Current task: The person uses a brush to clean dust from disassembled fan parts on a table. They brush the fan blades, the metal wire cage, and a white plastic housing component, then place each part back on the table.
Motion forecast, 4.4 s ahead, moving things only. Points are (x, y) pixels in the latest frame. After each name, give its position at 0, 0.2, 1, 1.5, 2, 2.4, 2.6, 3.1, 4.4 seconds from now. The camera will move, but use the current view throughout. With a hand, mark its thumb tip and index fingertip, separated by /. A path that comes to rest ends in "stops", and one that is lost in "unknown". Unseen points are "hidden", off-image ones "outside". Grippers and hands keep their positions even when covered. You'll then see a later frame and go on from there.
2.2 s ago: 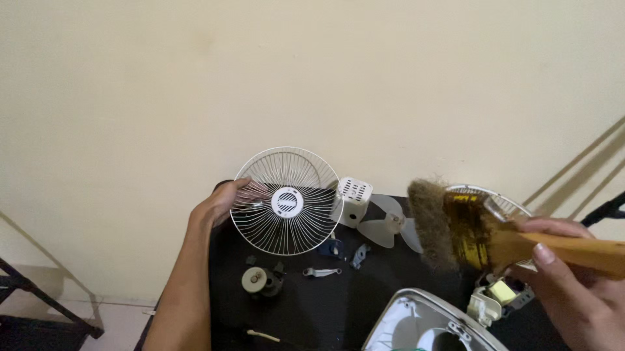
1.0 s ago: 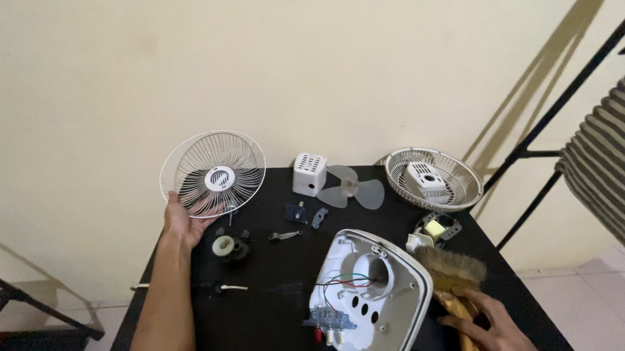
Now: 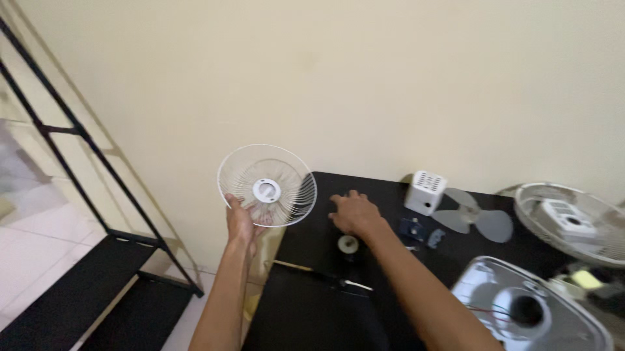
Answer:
white wire fan grille with round hub: (267, 188) (268, 191) (289, 193) (322, 203) (346, 203) (362, 196) (405, 193) (529, 210) outside
metal motor rotor with shaft: hidden hidden (385, 252) (391, 274) (403, 279) stops
left hand: (228, 197)/(243, 196) (227, 201)/(247, 200) (244, 200)/(261, 201) (271, 206)/(285, 208) (292, 205)/(315, 205) (309, 201)/(324, 203) (345, 200)/(362, 201) (455, 213)/(463, 204) (569, 197)/(556, 174)
right hand: (330, 216)/(332, 197) (336, 216)/(342, 205) (395, 247)/(400, 240) (396, 265)/(404, 253) (470, 273)/(484, 246) outside outside outside outside

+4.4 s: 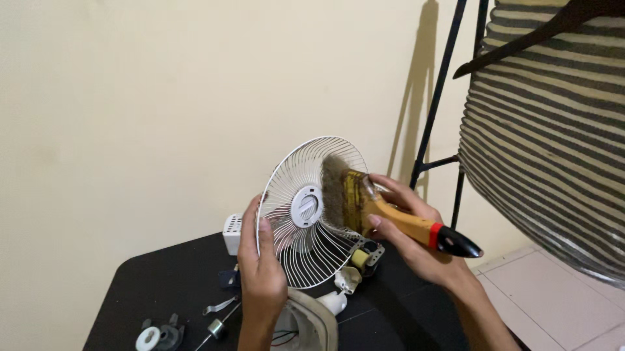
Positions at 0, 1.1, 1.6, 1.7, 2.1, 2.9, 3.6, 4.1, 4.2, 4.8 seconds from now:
white wire fan grille with round hub: (310, 208) (302, 210) (315, 218) (315, 217) (307, 208) (340, 225) (327, 221) (325, 222) (328, 222) (314, 214)
wide paintbrush with wooden handle: (383, 214) (369, 229) (388, 208) (387, 207) (375, 216) (366, 219) (358, 219) (353, 227) (371, 210) (324, 260)
left hand: (260, 218)/(266, 195) (250, 224)/(254, 202) (261, 222)/(267, 201) (261, 223)/(267, 204) (254, 225)/(256, 201) (281, 226)/(284, 203) (267, 215)/(273, 195) (256, 219)/(272, 204) (254, 217)/(268, 205) (227, 225)/(259, 199)
right hand: (373, 218)/(373, 179) (358, 232)/(353, 211) (373, 222)/(370, 202) (373, 224)/(371, 204) (365, 226)/(364, 210) (355, 229)/(353, 217) (361, 244)/(340, 229) (353, 249)/(339, 239) (369, 235)/(358, 224) (328, 285)/(316, 274)

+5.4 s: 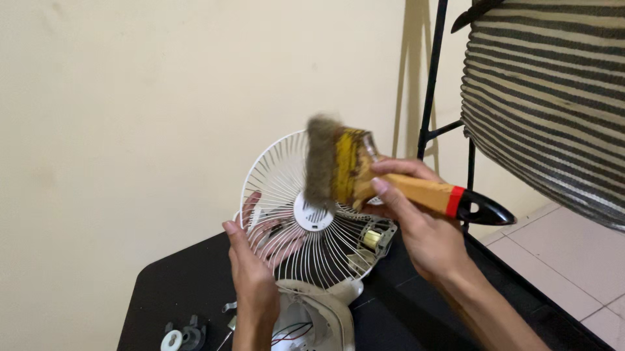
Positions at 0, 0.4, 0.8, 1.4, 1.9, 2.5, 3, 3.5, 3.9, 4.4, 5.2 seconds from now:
white wire fan grille with round hub: (313, 210) (318, 207) (319, 203) (319, 217) (315, 210) (302, 206) (318, 215) (317, 214) (330, 216) (317, 216) (284, 204)
wide paintbrush with wooden handle: (391, 185) (389, 188) (328, 239) (354, 211) (326, 270) (329, 247) (338, 231) (335, 241) (335, 240) (343, 227) (327, 254)
left hand: (229, 226)/(252, 207) (237, 227)/(249, 208) (240, 228)/(264, 209) (231, 222)/(261, 201) (219, 221)/(256, 197) (206, 229)/(242, 201) (229, 223)/(259, 202) (224, 224)/(260, 198) (237, 222)/(272, 197) (228, 221)/(264, 198) (192, 229)/(223, 207)
right hand: (380, 183)/(370, 177) (377, 183)/(372, 175) (326, 263)/(311, 252) (355, 238)/(339, 230) (332, 320)/(314, 300) (330, 264)/(321, 234) (337, 248)/(326, 222) (329, 252)/(316, 238) (328, 257)/(315, 240) (341, 245)/(327, 231) (326, 270)/(307, 252)

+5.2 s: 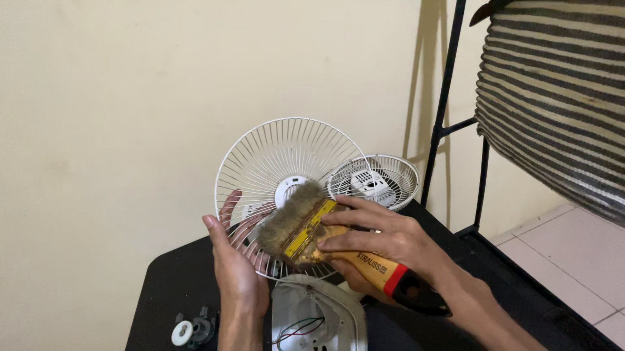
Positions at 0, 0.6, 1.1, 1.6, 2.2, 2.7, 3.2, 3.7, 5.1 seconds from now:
white wire fan grille with round hub: (295, 197) (262, 192) (271, 188) (262, 191) (281, 197) (280, 201) (281, 201) (293, 203) (287, 194)
wide paintbrush with wooden handle: (340, 248) (327, 260) (362, 236) (341, 253) (362, 226) (347, 247) (358, 234) (363, 213) (340, 230)
left hand: (205, 219)/(234, 199) (172, 239)/(202, 213) (182, 228)/(202, 193) (177, 240)/(198, 210) (204, 228)/(227, 206) (193, 234)/(217, 212) (198, 231)/(223, 209) (216, 227)/(222, 216) (210, 229)/(216, 223)
right hand: (338, 264)/(320, 245) (330, 274)/(313, 254) (356, 251)/(344, 232) (346, 263)/(330, 249) (360, 247)/(345, 232) (344, 265)/(334, 250) (352, 253)/(345, 237) (369, 245)/(346, 226) (341, 251)/(337, 235)

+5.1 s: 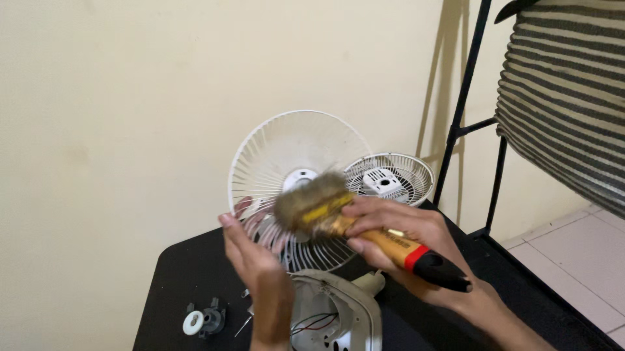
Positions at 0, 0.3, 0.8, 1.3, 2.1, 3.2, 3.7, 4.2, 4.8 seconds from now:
white wire fan grille with round hub: (302, 190) (299, 191) (302, 191) (311, 191) (302, 188) (284, 190) (208, 203) (187, 252) (185, 262)
wide paintbrush with wooden handle: (356, 228) (362, 216) (362, 219) (366, 215) (360, 216) (330, 257) (372, 211) (368, 207) (379, 202)
left hand: (225, 223)/(229, 217) (210, 223)/(232, 202) (225, 219)/(247, 197) (234, 215)/(250, 196) (220, 231)/(233, 204) (189, 234)/(215, 208) (140, 260)/(175, 231) (154, 271)/(171, 261) (171, 265)/(155, 301)
right hand: (356, 249)/(353, 234) (354, 240)/(353, 222) (359, 249)/(353, 233) (356, 245)/(352, 227) (345, 250)/(348, 230) (325, 279)/(321, 258) (354, 240)/(356, 217) (360, 223)/(361, 205) (371, 215)/(369, 197)

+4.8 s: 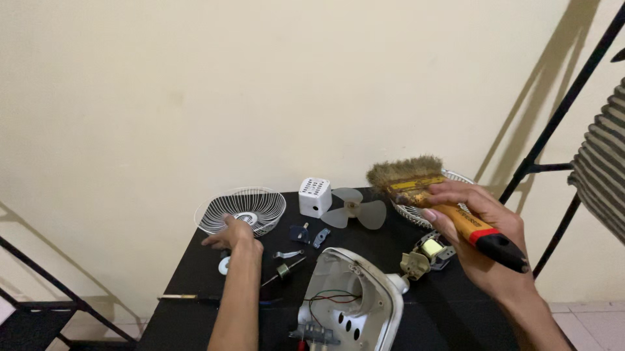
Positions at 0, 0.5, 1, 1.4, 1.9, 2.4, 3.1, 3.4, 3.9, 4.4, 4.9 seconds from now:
wide paintbrush with wooden handle: (439, 208) (453, 198) (464, 196) (461, 202) (435, 208) (409, 227) (413, 215) (431, 205) (412, 220) (409, 221) (412, 225)
white vented plastic motor housing: (314, 197) (314, 197) (317, 192) (313, 183) (322, 174) (345, 188) (354, 189) (340, 192) (361, 201) (343, 207) (345, 209)
left hand: (226, 215)/(205, 241) (261, 192)/(215, 193) (323, 201)/(306, 176) (319, 189)/(290, 165) (286, 178)/(317, 179) (320, 194)/(334, 184) (331, 194)/(338, 178) (303, 187)/(337, 193) (325, 190)/(349, 206) (307, 183)/(340, 214) (310, 184)/(336, 220)
right hand: (428, 218)/(431, 201) (442, 207)/(445, 190) (458, 199)/(459, 189) (451, 203)/(451, 193) (433, 215)/(431, 203) (393, 247)/(401, 229) (397, 231)/(403, 202) (422, 222)/(428, 199) (396, 234)/(396, 210) (400, 242)/(399, 222) (396, 239)/(401, 217)

